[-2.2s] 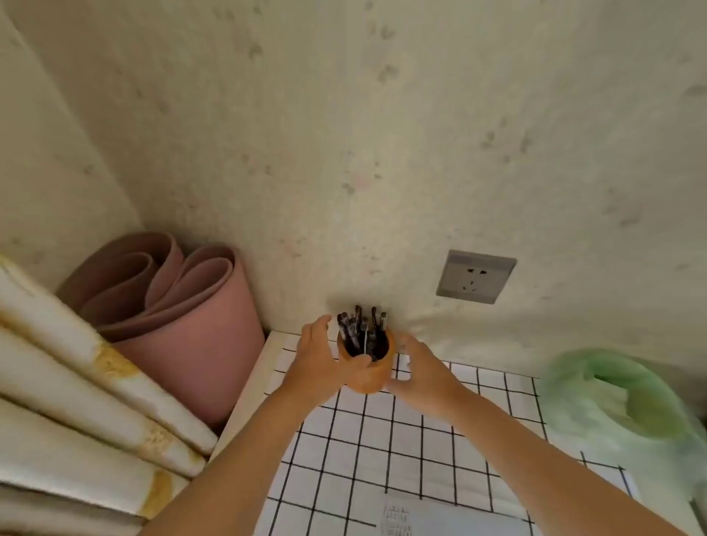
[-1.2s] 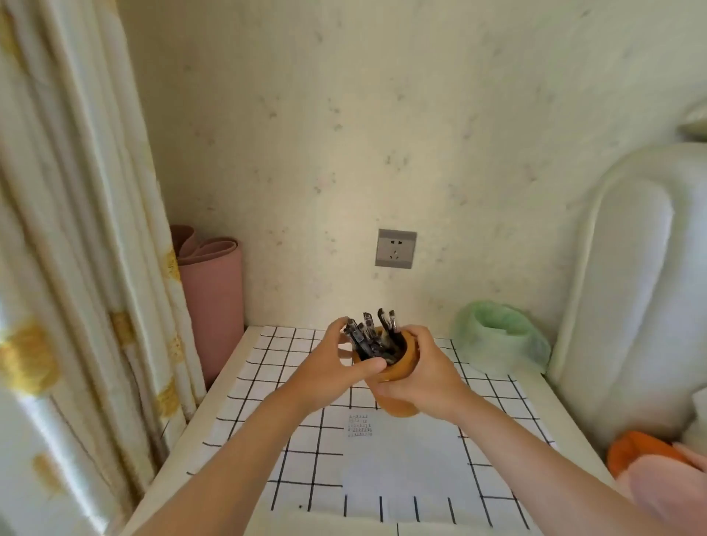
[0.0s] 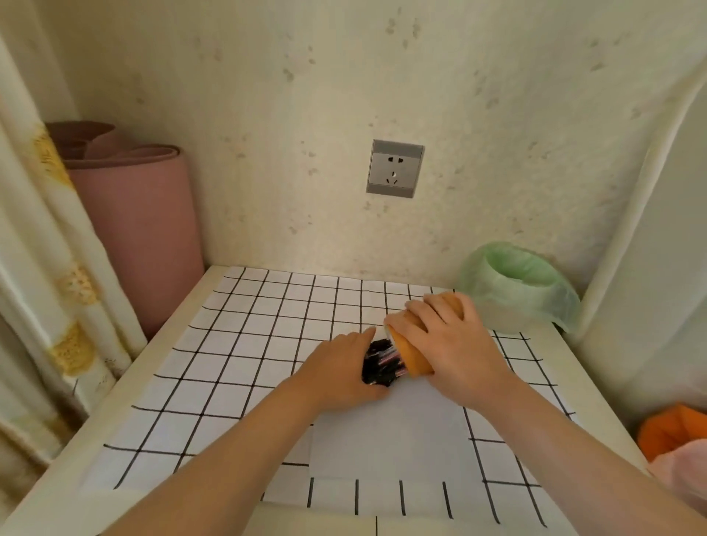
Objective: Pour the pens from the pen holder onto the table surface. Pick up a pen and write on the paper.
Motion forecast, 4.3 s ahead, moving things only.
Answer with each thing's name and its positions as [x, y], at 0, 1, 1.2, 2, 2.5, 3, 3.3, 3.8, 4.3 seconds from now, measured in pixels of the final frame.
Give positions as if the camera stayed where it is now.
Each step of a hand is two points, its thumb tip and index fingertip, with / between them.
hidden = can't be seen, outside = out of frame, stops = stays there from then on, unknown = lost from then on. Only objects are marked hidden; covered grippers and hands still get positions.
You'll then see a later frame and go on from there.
orange pen holder: [425, 334] [419, 298] [378, 289] [305, 271] stops
bunch of pens: [382, 362] [389, 378] [389, 378] [389, 378] [389, 378] [389, 378] [378, 376] [371, 370] [374, 354]
left hand: [389, 388]/[376, 332] [384, 331]/[364, 279] [355, 299]/[343, 274] [293, 273]/[278, 255] [285, 271]/[267, 252] [351, 334]/[348, 305] [368, 425]/[373, 341] [363, 427]/[364, 331] [354, 396]/[349, 310]
right hand: [438, 368]/[398, 322] [401, 336]/[430, 261] [353, 305]/[388, 244] [294, 279]/[328, 248] [300, 280]/[336, 243] [388, 355]/[372, 310] [412, 415]/[379, 334] [405, 375]/[377, 340] [390, 359]/[384, 345]

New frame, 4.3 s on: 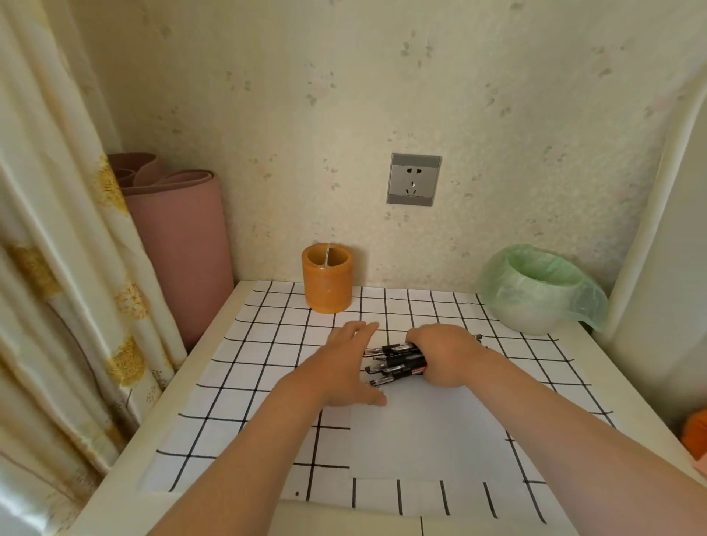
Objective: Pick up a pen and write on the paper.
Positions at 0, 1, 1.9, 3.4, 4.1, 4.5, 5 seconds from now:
bunch of pens: [402, 360] [302, 383] [281, 397] [272, 391] stops
red pen with black grip: hidden hidden hidden [324, 394] [417, 383] [417, 375] [409, 376]
clear pen cap with black clip: hidden hidden hidden [297, 421] [368, 381] stops
left hand: [389, 399]/[378, 316] [289, 417]/[272, 408] [280, 403]/[268, 358] [313, 370]/[320, 343] [375, 377]/[369, 377] [368, 371]/[371, 373] [362, 373]/[365, 377]
right hand: [419, 363]/[413, 350] [314, 409]/[299, 348] [322, 392]/[301, 360] [350, 381]/[333, 383] [384, 375]/[384, 384] [378, 370]/[381, 377] [385, 370]/[381, 361]

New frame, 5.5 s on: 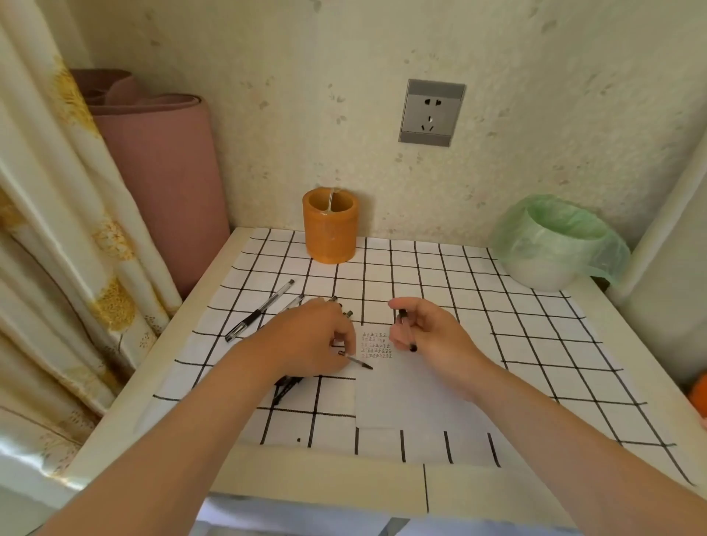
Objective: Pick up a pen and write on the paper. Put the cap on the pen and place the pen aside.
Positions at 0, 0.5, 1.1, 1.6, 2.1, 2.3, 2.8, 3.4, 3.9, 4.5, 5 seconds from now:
red pen with black grip: [407, 332] [430, 324] [407, 347] [405, 348] [406, 351] [406, 352] [406, 351] [404, 351] [421, 314] [399, 326] [396, 329]
clear pen cap with black clip: [356, 360] [351, 365] [350, 368] [346, 372] [347, 372] [347, 372] [347, 371] [348, 371] [344, 351] [327, 313] [340, 324]
left hand: [346, 357]/[353, 351] [356, 375]/[365, 355] [356, 374]/[364, 361] [354, 372]/[365, 367] [355, 370]/[363, 367] [354, 371]/[362, 367] [354, 371]/[363, 367] [354, 371]/[363, 367] [346, 350]/[355, 348] [335, 319]/[336, 313] [346, 326]/[347, 324]
right hand: [396, 330]/[387, 309] [399, 323]/[394, 313] [372, 359]/[379, 358] [369, 360]/[377, 361] [369, 361]/[379, 359] [369, 362]/[379, 362] [371, 362]/[380, 361] [368, 364]/[378, 361] [387, 316]/[378, 309] [378, 328]/[369, 318] [374, 330]/[361, 324]

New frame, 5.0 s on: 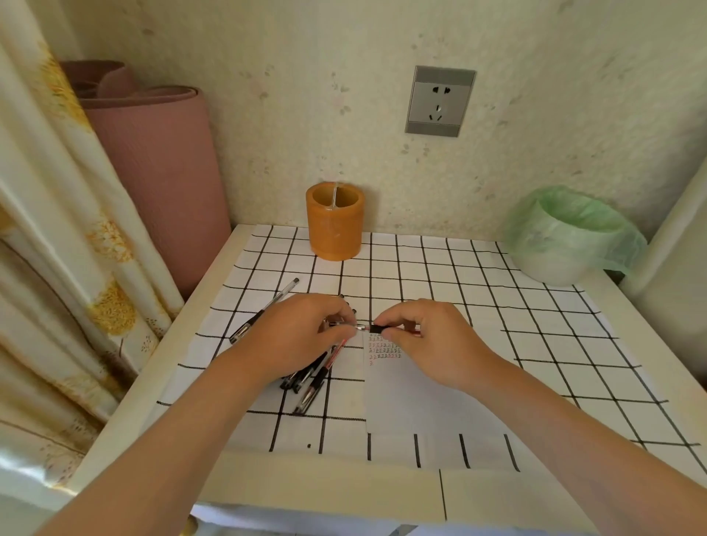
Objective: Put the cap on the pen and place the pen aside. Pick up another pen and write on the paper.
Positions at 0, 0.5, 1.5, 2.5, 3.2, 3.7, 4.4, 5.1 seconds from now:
red pen with black grip: [409, 329] [414, 341] [543, 359] [541, 365] stops
red pen with black grip: hidden hidden hidden [332, 354] [366, 325] [395, 330] [406, 329] [431, 316]
clear pen cap with black clip: [349, 325] [369, 353] [513, 316] [513, 327] stops
clear pen cap with black clip: hidden hidden hidden hidden [329, 333] [352, 327] [354, 323] [367, 374]
left hand: [355, 326]/[356, 324] [383, 345]/[365, 359] [463, 385]/[466, 348] [336, 326]/[346, 324] [331, 311]/[343, 319] [362, 331]/[359, 325] [364, 330]/[359, 323] [368, 372]/[371, 360]
right hand: [384, 330]/[371, 324] [352, 369]/[398, 367] [519, 329]/[516, 307] [363, 344]/[343, 346] [368, 324]/[355, 319] [368, 331]/[363, 330] [366, 325]/[366, 326] [400, 316]/[381, 323]

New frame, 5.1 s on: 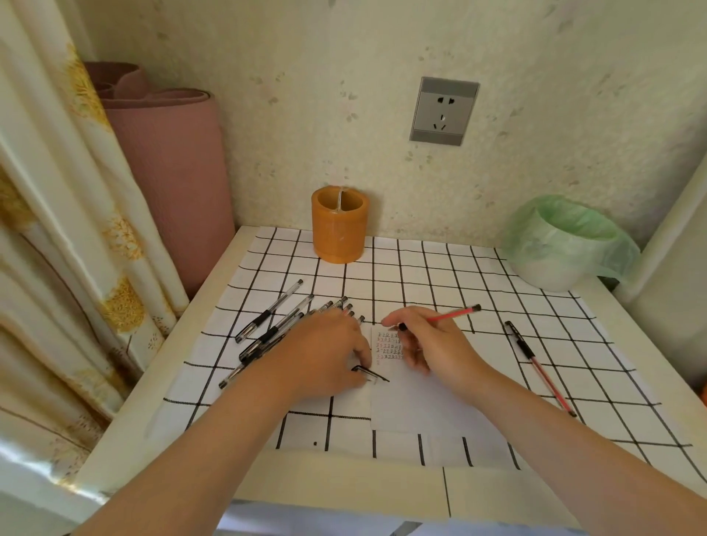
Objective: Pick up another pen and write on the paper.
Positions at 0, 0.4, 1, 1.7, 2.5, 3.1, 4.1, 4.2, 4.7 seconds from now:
red pen with black grip: [434, 318] [437, 328] [431, 351] [429, 354] [432, 354] [430, 356] [425, 307] [425, 320] [416, 335]
clear pen cap with black clip: [371, 374] [373, 373] [371, 377] [372, 375] [372, 376] [371, 376] [357, 321] [357, 321] [361, 331]
left hand: [372, 372]/[375, 360] [366, 371]/[384, 364] [369, 372]/[379, 373] [369, 373]/[379, 371] [369, 372]/[378, 371] [368, 373]/[377, 372] [354, 317]/[359, 311] [352, 314]/[356, 309] [364, 330]/[372, 327]
right hand: [404, 318]/[385, 325] [401, 343]/[401, 342] [393, 362]/[400, 359] [390, 363]/[403, 362] [390, 364]/[403, 363] [392, 368]/[403, 364] [404, 306]/[399, 280] [401, 317]/[390, 306] [391, 338]/[373, 325]

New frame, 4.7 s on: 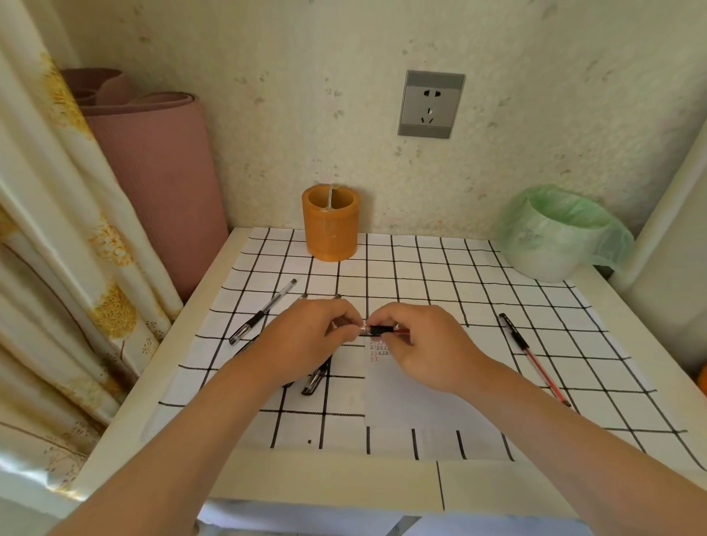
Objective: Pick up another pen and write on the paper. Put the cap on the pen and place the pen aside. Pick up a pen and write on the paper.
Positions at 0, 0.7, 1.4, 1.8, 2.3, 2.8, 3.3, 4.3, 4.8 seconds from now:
red pen with black grip: [407, 330] [416, 338] [529, 324] [553, 351] [541, 351] stops
red pen with black grip: hidden hidden hidden hidden hidden [325, 331] [331, 335] [396, 320] [406, 327]
clear pen cap with black clip: [353, 328] [371, 348] [490, 290] [516, 318] [509, 318] stops
clear pen cap with black clip: hidden hidden hidden hidden hidden hidden [311, 353] [357, 320] [359, 324]
left hand: [356, 327]/[364, 324] [375, 338]/[372, 345] [431, 333]/[436, 317] [449, 375]/[450, 338] [402, 334]/[402, 318] [323, 351]/[313, 341] [317, 361]/[310, 351] [367, 320]/[364, 317] [367, 326]/[366, 327]
right hand: [384, 335]/[365, 322] [356, 345]/[399, 354] [514, 320]/[500, 294] [540, 335]/[538, 350] [437, 317]/[421, 313] [349, 347]/[321, 343] [333, 339]/[327, 333] [370, 319]/[370, 317] [372, 322]/[375, 329]

